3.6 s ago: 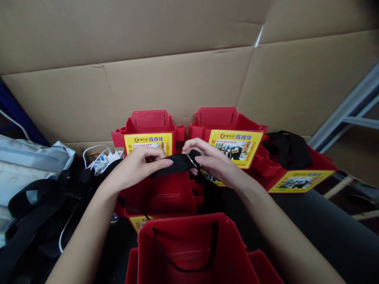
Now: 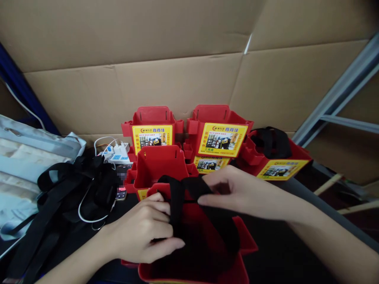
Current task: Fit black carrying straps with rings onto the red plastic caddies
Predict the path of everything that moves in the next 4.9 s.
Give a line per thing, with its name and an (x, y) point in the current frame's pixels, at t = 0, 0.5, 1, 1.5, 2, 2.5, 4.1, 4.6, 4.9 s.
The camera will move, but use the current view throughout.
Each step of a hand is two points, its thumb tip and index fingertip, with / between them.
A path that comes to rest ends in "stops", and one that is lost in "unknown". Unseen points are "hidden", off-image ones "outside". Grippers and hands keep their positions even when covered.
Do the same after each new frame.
red plastic caddy with yellow label: (192, 235) (186, 235) (240, 231) (313, 193) (301, 178) (268, 186) stops
black strap with metal rings: hidden hidden hidden (325, 167) (307, 159) (274, 169) stops
red plastic caddy with yellow label: (160, 167) (160, 167) (160, 167) (160, 167) (160, 167) (160, 167) (184, 197) stops
black strap with metal rings: hidden hidden hidden hidden hidden hidden hidden (63, 177) (63, 126)
left hand: (181, 244)/(161, 246) (147, 263)/(163, 229) (198, 260)/(203, 213) (210, 246)/(219, 220) (204, 244)/(212, 222) (179, 237)/(195, 216) (161, 187)/(163, 187) (109, 163)/(101, 157) (50, 127)/(49, 121)
right hand: (199, 201)/(212, 208) (207, 250)/(214, 250) unknown

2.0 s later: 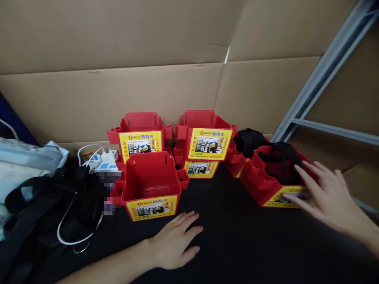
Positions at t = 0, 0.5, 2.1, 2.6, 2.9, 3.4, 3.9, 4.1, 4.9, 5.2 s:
red plastic caddy with yellow label: (280, 178) (274, 187) stops
black strap with metal rings: (283, 160) (256, 174) stops
red plastic caddy with yellow label: (150, 187) (150, 187) (176, 204) stops
black strap with metal rings: hidden hidden hidden (37, 193) (36, 135) (167, 168) (170, 129) (178, 108) (178, 150) (188, 154)
left hand: (196, 253)/(204, 228) (171, 248)/(187, 224) (151, 195)/(153, 195) (94, 173)/(85, 167) (20, 137)/(18, 129) (165, 150)/(164, 149) (108, 151)/(107, 153) (73, 137)/(75, 135) (153, 157)/(152, 152) (172, 153)/(175, 149)
right hand: (283, 191)/(282, 171) (184, 224)/(178, 203) (197, 204)/(192, 196) unknown

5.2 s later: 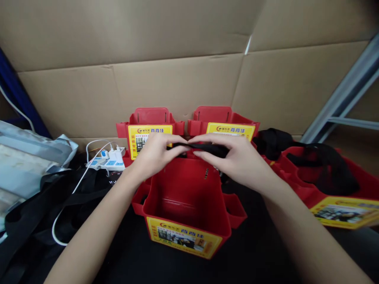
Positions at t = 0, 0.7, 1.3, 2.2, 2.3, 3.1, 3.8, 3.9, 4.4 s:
red plastic caddy with yellow label: (187, 207) (186, 206) (194, 230) (194, 230) (194, 230) (191, 230) (181, 227) stops
black strap with metal rings: (204, 148) (225, 147) (193, 158) (192, 164) (193, 163) (214, 160) (214, 177) (214, 178) (220, 189)
left hand: (186, 146)/(189, 143) (165, 167)/(168, 148) (191, 161)/(189, 155) (188, 165)/(189, 151) (192, 167)/(195, 157) (188, 183)/(196, 182) (181, 181)/(192, 181) stops
right hand: (205, 149)/(193, 140) (225, 148)/(220, 128) (198, 155)/(207, 166) (198, 158)/(193, 149) (198, 159)/(192, 149) (212, 161)/(206, 163) (199, 170)/(196, 170) (199, 172)/(196, 173) (199, 174)/(196, 175)

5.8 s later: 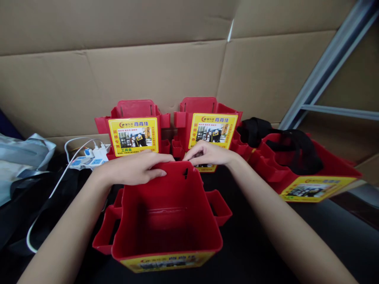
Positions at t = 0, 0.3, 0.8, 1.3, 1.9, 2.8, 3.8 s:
red plastic caddy with yellow label: (166, 218) (166, 215) (173, 226) (169, 220) (171, 225) (174, 219) (172, 218)
black strap with metal rings: (187, 173) (186, 173) (201, 155) (200, 162) (145, 179) (181, 174) (181, 174)
left hand: (165, 172)/(175, 172) (165, 171)/(173, 171) (184, 171)/(179, 172) (181, 176)/(176, 184) (114, 187)/(107, 186) (170, 175)/(166, 177) (173, 180)/(173, 171)
right hand: (188, 164)/(183, 165) (194, 166)/(183, 172) (191, 169)/(178, 162) (193, 171)/(187, 172) (191, 170)/(203, 167) (192, 173)/(209, 170) (193, 172)/(212, 172)

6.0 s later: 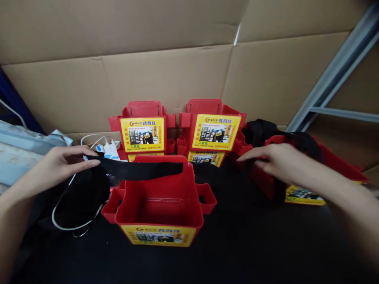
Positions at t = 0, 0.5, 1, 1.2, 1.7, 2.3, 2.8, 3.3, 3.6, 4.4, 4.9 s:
red plastic caddy with yellow label: (160, 202) (160, 202) (160, 202) (160, 202) (160, 202) (160, 202) (165, 218) stops
black strap with metal rings: (145, 170) (135, 183) (136, 210) (140, 213) (101, 220) (163, 232) (163, 235) (166, 233) (169, 231) (173, 243) (161, 213)
left hand: (96, 161)/(99, 160) (118, 143)/(110, 143) (115, 158)/(112, 148) (107, 160)/(109, 150) (103, 156)/(99, 143) (141, 164)/(143, 155) (129, 177)/(127, 180) (134, 177)/(136, 178) (136, 175)/(136, 175) (149, 169)/(142, 174) (146, 170)/(140, 174)
right hand: (250, 167)/(231, 166) (148, 193)/(140, 189) (157, 211)/(146, 214) (162, 214)/(156, 222) (158, 193)/(141, 164) (150, 160)/(145, 151) (165, 167)/(163, 168) (162, 160)/(162, 168) (151, 161)/(142, 162) (164, 163)/(162, 166) (160, 164)/(154, 166)

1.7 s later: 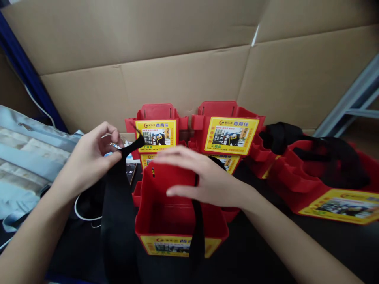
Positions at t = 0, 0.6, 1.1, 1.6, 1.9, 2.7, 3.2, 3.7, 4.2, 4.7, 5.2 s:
red plastic caddy with yellow label: (179, 209) (179, 209) (176, 218) (178, 217) (178, 218) (176, 217) (177, 218) (179, 221) (181, 224) (178, 225) (178, 225)
black strap with metal rings: (118, 213) (175, 231) (175, 234) (177, 233) (180, 232) (184, 245) (172, 214) (178, 187) (182, 185) (182, 147) (182, 148)
left hand: (121, 155)/(118, 143) (156, 164)/(157, 156) (142, 176)/(141, 179) (147, 176)/(149, 177) (149, 175)/(149, 175) (161, 170)/(154, 174) (159, 170)/(153, 174) unknown
right hand: (172, 193)/(157, 165) (165, 161)/(159, 153) (177, 169)/(176, 170) (175, 161)/(174, 169) (164, 163)/(155, 163) (175, 164)/(174, 168) (172, 166)/(166, 168) (172, 164)/(166, 166) (188, 142)/(183, 141) (188, 142)/(178, 140) (218, 149)/(216, 150)

